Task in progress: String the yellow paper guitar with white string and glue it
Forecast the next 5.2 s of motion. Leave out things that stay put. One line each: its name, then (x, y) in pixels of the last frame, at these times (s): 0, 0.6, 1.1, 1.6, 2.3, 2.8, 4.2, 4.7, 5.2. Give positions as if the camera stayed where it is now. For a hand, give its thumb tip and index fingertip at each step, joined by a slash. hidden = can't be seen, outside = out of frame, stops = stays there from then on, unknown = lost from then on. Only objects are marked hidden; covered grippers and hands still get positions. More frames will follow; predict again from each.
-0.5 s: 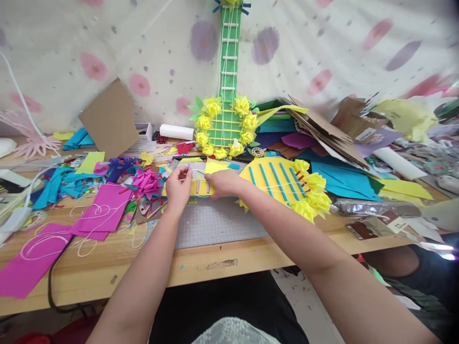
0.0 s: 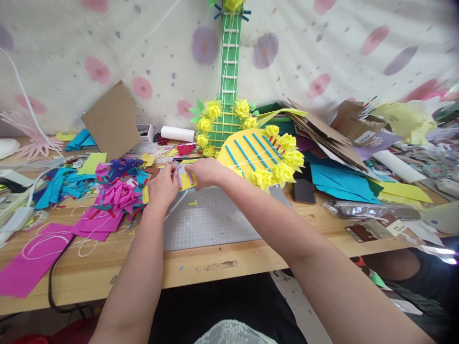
yellow paper guitar: (226, 164) (217, 175) (207, 176) (211, 176) (233, 173) stops
white-handled scissors: hidden hidden hidden (297, 147) (215, 162) (208, 177) (203, 168) (191, 166) hidden
white string: (219, 170) (212, 187) (206, 185) (208, 184) (203, 173) (199, 173) (198, 174) (205, 173) (205, 174)
small light purple stick: (179, 178) (163, 169) (150, 169) (154, 168) (182, 164) (180, 170) (181, 173) (170, 171) hidden
left hand: (177, 173)/(176, 171) (161, 168)/(160, 165) (150, 169)/(150, 169) (154, 170)/(154, 167) (184, 167)/(183, 166) (179, 170)/(179, 169) (179, 171)/(179, 172) (173, 169)/(170, 169) (170, 183)/(173, 180)
right hand: (198, 188)/(190, 175) (238, 160)/(234, 142) (277, 172)/(273, 168) (301, 156)/(313, 157) (208, 165)/(215, 168) (211, 188)/(220, 180) (205, 170)/(213, 166) (198, 171)/(199, 166) (190, 177)/(182, 171)

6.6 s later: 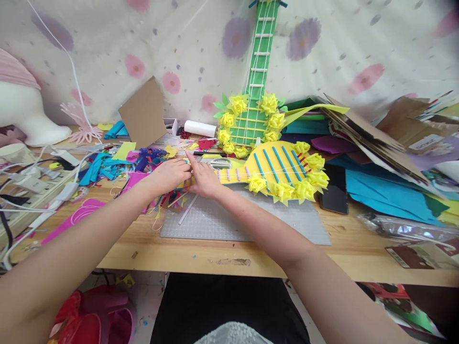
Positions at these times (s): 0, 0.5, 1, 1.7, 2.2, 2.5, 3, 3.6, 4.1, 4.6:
white string: (237, 175) (240, 174) (249, 175) (251, 171) (239, 177) (238, 175) (237, 175) (239, 174) (239, 176) (233, 172)
left hand: (187, 181)/(189, 180) (188, 165)/(187, 163) (182, 174)/(181, 164) (182, 177)/(181, 164) (182, 182)/(182, 168) (180, 184)/(181, 166) (173, 186)/(181, 167) (187, 183)/(187, 173) (191, 165)/(191, 167) (185, 178)/(183, 176)
right hand: (183, 190)/(185, 153) (198, 180)/(199, 147) (215, 159)/(207, 152) (213, 171)/(210, 157) (185, 188)/(182, 173) (183, 187)/(185, 174) (182, 186)/(184, 174) (181, 177)/(187, 171) (182, 171)/(185, 157) (243, 170)/(243, 168)

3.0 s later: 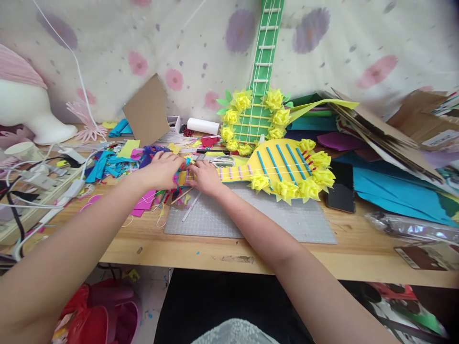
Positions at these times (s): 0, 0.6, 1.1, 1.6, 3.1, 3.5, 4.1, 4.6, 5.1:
left hand: (177, 183)/(185, 165) (190, 180)/(190, 170) (194, 162)/(195, 164) (188, 176)/(186, 174) (187, 174)/(189, 168) (185, 173)/(187, 172) (188, 179)/(186, 178) stops
right hand: (185, 183)/(188, 171) (184, 174)/(190, 168) (185, 168)/(188, 154) (246, 167)/(246, 165) (248, 170)/(245, 170) (198, 180)/(194, 165) (305, 150)/(306, 147) (307, 163)/(309, 164) (308, 164)/(308, 166)

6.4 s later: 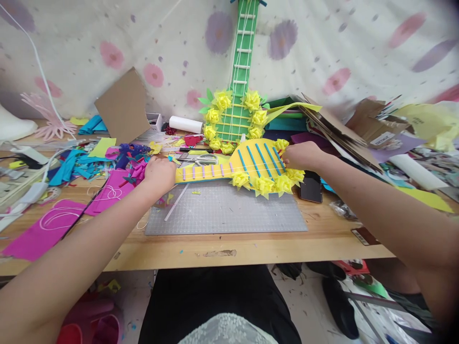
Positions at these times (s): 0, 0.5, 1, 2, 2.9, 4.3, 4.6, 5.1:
left hand: (172, 174)/(169, 173) (171, 173)/(168, 171) (172, 172)/(169, 170) (169, 174)/(167, 174) (165, 180)/(173, 161) (163, 176)/(165, 157) (165, 175)/(166, 156) (166, 170)/(170, 163)
right hand: (289, 162)/(289, 165) (289, 165)/(287, 167) (288, 167)/(286, 166) (194, 179)/(189, 164) (172, 181)/(169, 152) (177, 182)/(169, 155) (174, 180)/(167, 152) (186, 175)/(178, 155)

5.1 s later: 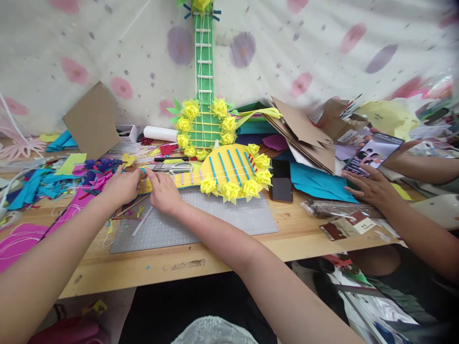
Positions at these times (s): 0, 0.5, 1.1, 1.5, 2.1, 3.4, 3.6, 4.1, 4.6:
small light purple stick: hidden hidden hidden hidden hidden hidden hidden (127, 171) (141, 165)
left hand: (135, 185)/(140, 176) (137, 183)/(144, 178) (135, 187)/(143, 178) (131, 187)/(140, 178) (131, 189)/(141, 175) (130, 190)/(138, 168) (127, 189)/(135, 165) (130, 176)/(120, 149) (143, 170)/(127, 140)
right hand: (154, 189)/(145, 169) (159, 188)/(151, 172) (153, 192)/(155, 171) (154, 195)/(154, 176) (150, 195)/(148, 177) (140, 186)/(140, 186) (140, 185)/(138, 183) (156, 169)/(152, 162) (156, 170)/(157, 165)

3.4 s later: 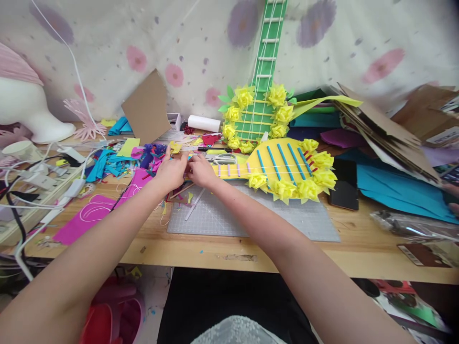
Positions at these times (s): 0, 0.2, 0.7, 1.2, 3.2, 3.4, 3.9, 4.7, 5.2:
blue-purple hot glue gun: (153, 154) (153, 154) (153, 154) (153, 154) (143, 110) (189, 133) (224, 141) (238, 153) (232, 161)
white string: (242, 171) (242, 169) (251, 170) (250, 169) (245, 168) (245, 169) (251, 171) (221, 170) (220, 171)
small light purple stick: hidden hidden (186, 155) (200, 150) (203, 167) (200, 167) stops
left hand: (182, 174)/(189, 154) (180, 173)/(189, 150) (188, 160)/(183, 132) (200, 155)/(192, 123) (170, 139)/(160, 136) (199, 149)/(191, 149) (223, 166)/(217, 157) (207, 176)/(197, 158) (203, 174)/(192, 153)
right hand: (188, 172)/(187, 171) (190, 170)/(187, 168) (211, 155)/(208, 148) (215, 157)/(214, 152) (203, 168)/(203, 169) (201, 170)/(203, 169) (212, 152)/(213, 153) (234, 160)/(235, 165) (227, 167)/(233, 176)

